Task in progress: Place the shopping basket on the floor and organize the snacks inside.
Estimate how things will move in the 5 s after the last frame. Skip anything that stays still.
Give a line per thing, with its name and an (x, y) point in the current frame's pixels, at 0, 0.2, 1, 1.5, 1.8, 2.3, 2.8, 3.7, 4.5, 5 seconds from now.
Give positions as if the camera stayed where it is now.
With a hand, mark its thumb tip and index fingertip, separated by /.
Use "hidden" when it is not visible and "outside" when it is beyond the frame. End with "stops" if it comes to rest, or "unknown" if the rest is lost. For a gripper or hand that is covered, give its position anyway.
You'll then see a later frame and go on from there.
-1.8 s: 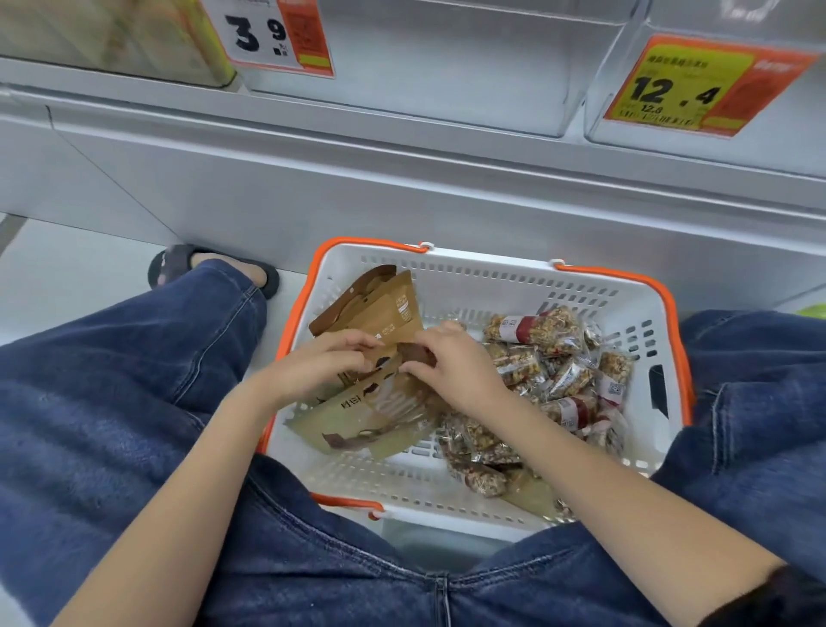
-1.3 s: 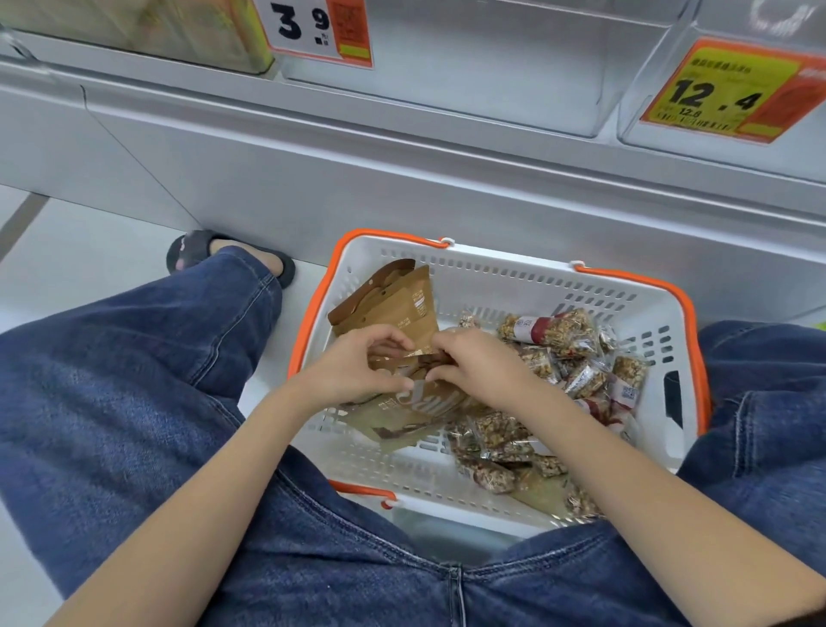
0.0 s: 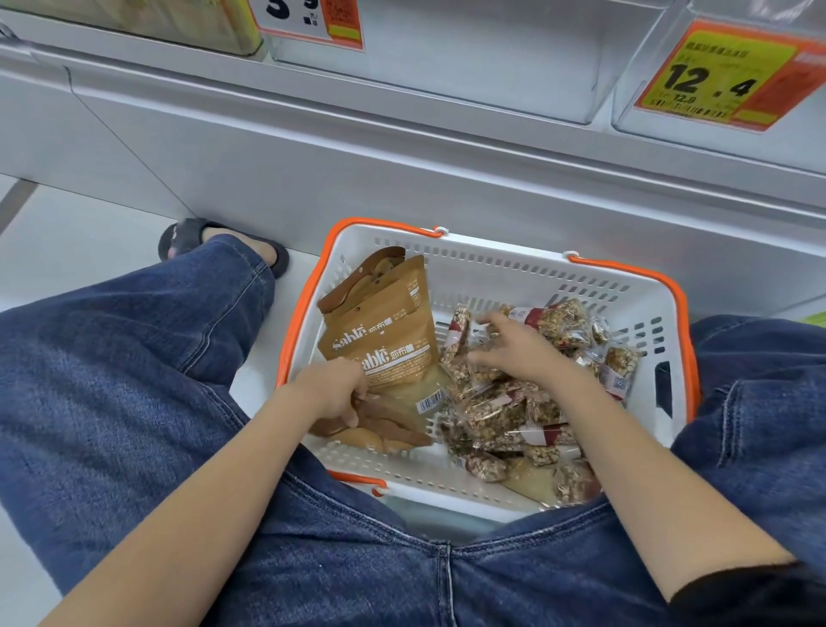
brown Sablé pouches: (381, 427) (388, 431) (430, 443) stops
brown Sablé pouch: (532, 481) (532, 481) (532, 481) (532, 481) (532, 481) (534, 464) (545, 301) (394, 361) (388, 328) (388, 328)
pile of clear-wrapped nut bars: (529, 394) (529, 392) (539, 389) (543, 397) (543, 393) (550, 384) (537, 416) (542, 373) (538, 383) (536, 386)
clear-wrapped nut bar: (574, 481) (574, 481) (567, 489) (640, 323) (578, 339) (578, 339) (578, 339) (578, 339) hidden hidden
left hand: (357, 420)/(361, 396) (365, 440)/(369, 421) (509, 445)/(540, 377) (487, 401)/(531, 345) (508, 362)/(505, 306) (518, 388)/(518, 339) (496, 282)/(495, 296) (363, 341)/(355, 333) (530, 336)/(527, 301) (560, 382)/(547, 313)
right hand: (464, 356)/(472, 318) (503, 438)/(486, 355) (594, 515)/(545, 460) (608, 333)/(612, 307) (611, 377)/(572, 351) (583, 438)/(572, 452) (626, 326)/(611, 321) (524, 441)/(486, 435) (534, 441)/(513, 405) (570, 358)/(599, 374)

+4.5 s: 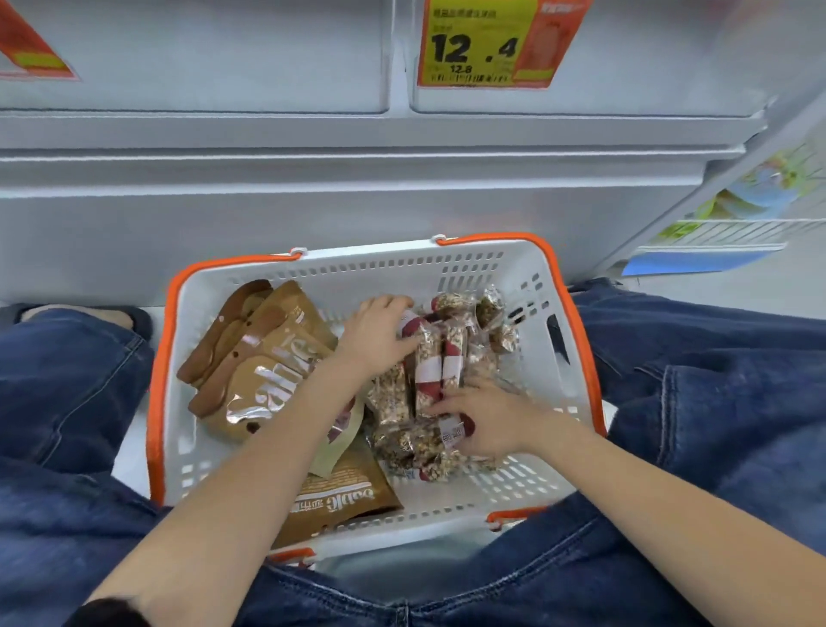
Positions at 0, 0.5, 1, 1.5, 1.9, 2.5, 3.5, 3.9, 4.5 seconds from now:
brown Sablé pouch: hidden hidden hidden hidden hidden hidden (383, 342) (402, 306) (311, 347)
pile of clear-wrapped nut bars: (436, 381) (441, 382) (440, 363) (429, 377) (436, 386) (433, 391) (430, 389) (418, 393) (416, 437)
left hand: (421, 333)/(410, 296) (465, 366)/(439, 298) (423, 325)/(402, 303) (413, 341)/(405, 323) (447, 381)/(438, 371) (406, 370)/(419, 384) (395, 360)/(394, 355) (394, 289)/(397, 295) (261, 373)/(221, 298)
right hand: (450, 438)/(425, 406) (469, 339)/(502, 343) (390, 361)/(433, 336) (437, 340)/(435, 333) (435, 360)/(417, 326) (430, 321)/(408, 320) (411, 413)/(389, 386) (451, 376)/(433, 370) (372, 329)/(362, 334)

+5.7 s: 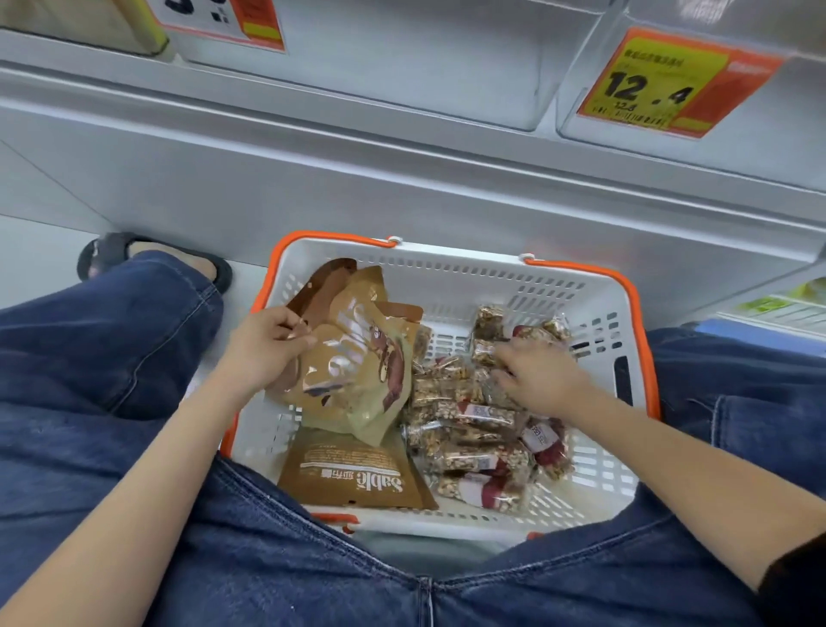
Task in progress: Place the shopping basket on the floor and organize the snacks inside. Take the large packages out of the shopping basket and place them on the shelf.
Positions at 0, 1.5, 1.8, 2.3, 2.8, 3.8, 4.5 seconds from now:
brown Sablé pouch: (323, 411) hidden hidden (335, 362) (333, 386) (349, 223) outside
brown Sablé pouch: (355, 366) (362, 373) (364, 384) (409, 331) (382, 365) (352, 239) outside
pile of clear-wrapped nut bars: (480, 414) (499, 389) stops
left hand: (316, 335)/(307, 336) (282, 312)/(262, 297) (286, 346)/(290, 337) (317, 288)/(328, 311) (334, 312)/(338, 319) (227, 122)/(221, 119) outside
right hand: (489, 369)/(497, 364) (428, 362)/(429, 321) (328, 349)/(337, 311) (454, 290)/(453, 291) (431, 345)/(426, 348) (481, 143)/(481, 190) outside

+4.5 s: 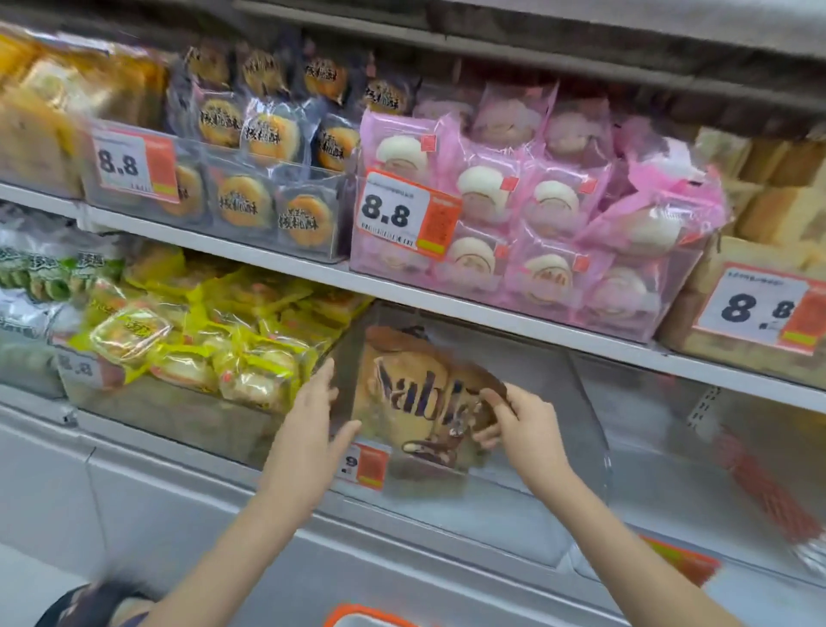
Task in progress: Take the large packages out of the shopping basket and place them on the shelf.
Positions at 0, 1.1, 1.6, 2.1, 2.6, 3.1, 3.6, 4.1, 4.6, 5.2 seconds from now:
brown Sablé pouches: hidden hidden outside outside outside outside (597, 468) (404, 413) (414, 404) (405, 404)
brown Sablé pouch: (419, 392) (406, 358) hidden hidden hidden hidden hidden hidden hidden hidden
brown Sablé pouch: (419, 401) (426, 328) stops
left hand: (357, 419)/(340, 363) (339, 549)/(347, 475) outside outside outside outside (405, 480)/(430, 480) (333, 407)/(324, 408) (354, 518)/(361, 495) outside
right hand: (485, 394)/(472, 398) (471, 417)/(476, 385) outside outside outside outside (712, 408)/(681, 393) (468, 377)/(459, 363) (461, 398)/(480, 370) outside

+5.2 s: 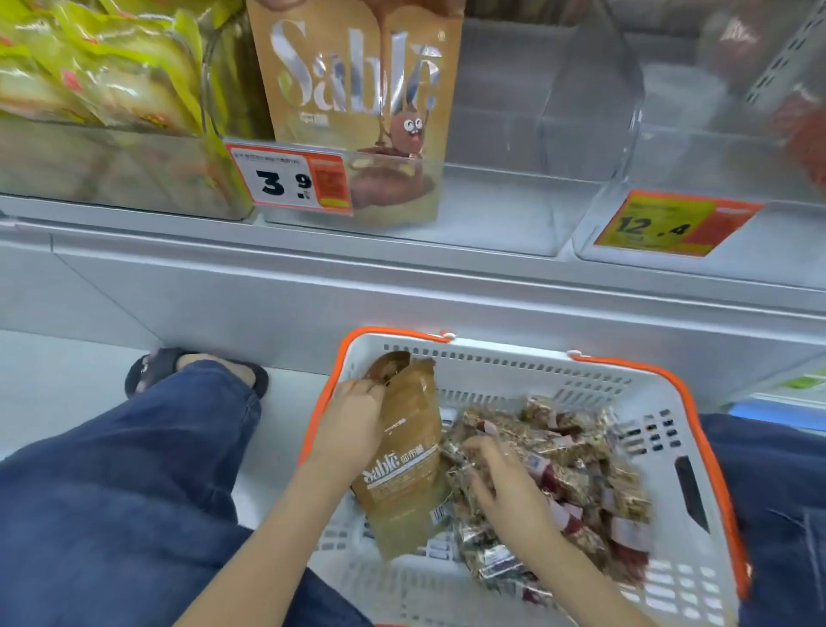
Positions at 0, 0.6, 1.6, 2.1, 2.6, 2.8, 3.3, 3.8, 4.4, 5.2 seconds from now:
brown Sablé pouches: (361, 97) (361, 97) (361, 97) (361, 97) (361, 97) (361, 97) (361, 97) (362, 101) (388, 138) (372, 105)
brown Sablé pouches: (403, 459) (403, 467) (418, 440) (465, 473) (484, 415) (525, 345) (592, 66) (494, 48) (528, 65) (520, 75)
left hand: (367, 408)/(383, 379) (389, 442)/(385, 417) (408, 448)/(413, 458) (428, 407)/(434, 391) (395, 308)/(397, 328) (381, 221)/(387, 254) (414, 149)/(381, 189) (404, 153)/(387, 182) (340, 136)/(305, 125) (303, 111)/(288, 128)
right hand: (469, 462)/(460, 445) (472, 464)/(471, 441) (393, 527)/(420, 438) (502, 418)/(491, 421) (548, 350)/(533, 348) (621, 256)/(597, 280) outside outside (591, 8)/outside (578, 37)/outside

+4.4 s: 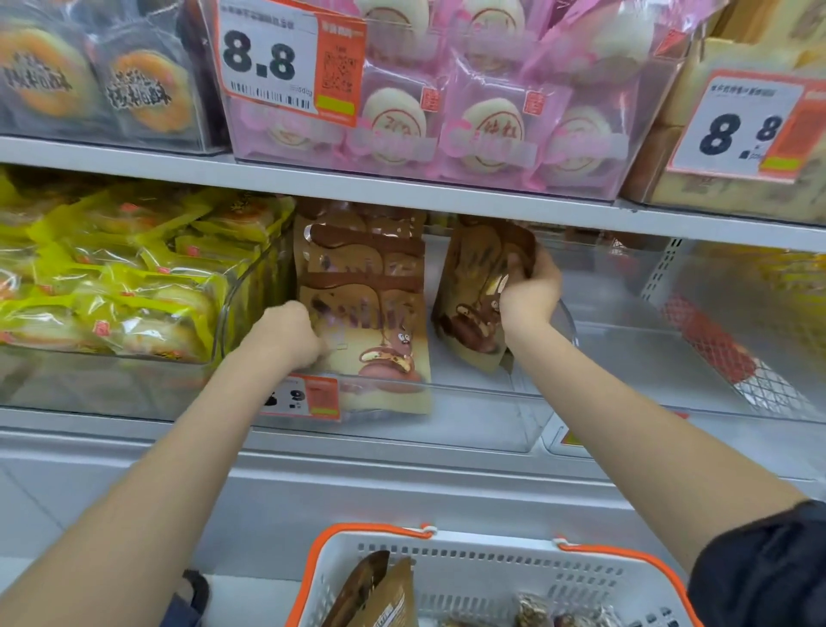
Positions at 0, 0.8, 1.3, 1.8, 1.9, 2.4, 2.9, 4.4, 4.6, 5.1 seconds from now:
brown Sablé pouches: (368, 336) (354, 311) (331, 304) stops
brown Sablé pouch: (391, 601) (391, 601) (391, 601) outside outside outside outside (464, 293) (445, 260) (494, 332)
brown Sablé pouch: (357, 587) (357, 587) (370, 586) (361, 593) (357, 600) outside outside (454, 301) (437, 268) (489, 342)
left hand: (329, 344)/(298, 334) (298, 325)/(283, 338) (352, 585)/(356, 557) outside/(344, 616) (330, 625)/(339, 617) outside outside (413, 388)/(393, 351) (433, 355)/(414, 296) (434, 348)/(428, 315)
right hand: (521, 262)/(520, 243) (518, 292)/(557, 243) outside/(440, 599) (403, 620)/(367, 571) (399, 620)/(363, 578) outside outside (525, 275)/(518, 236) (509, 245)/(503, 209) (529, 304)/(559, 240)

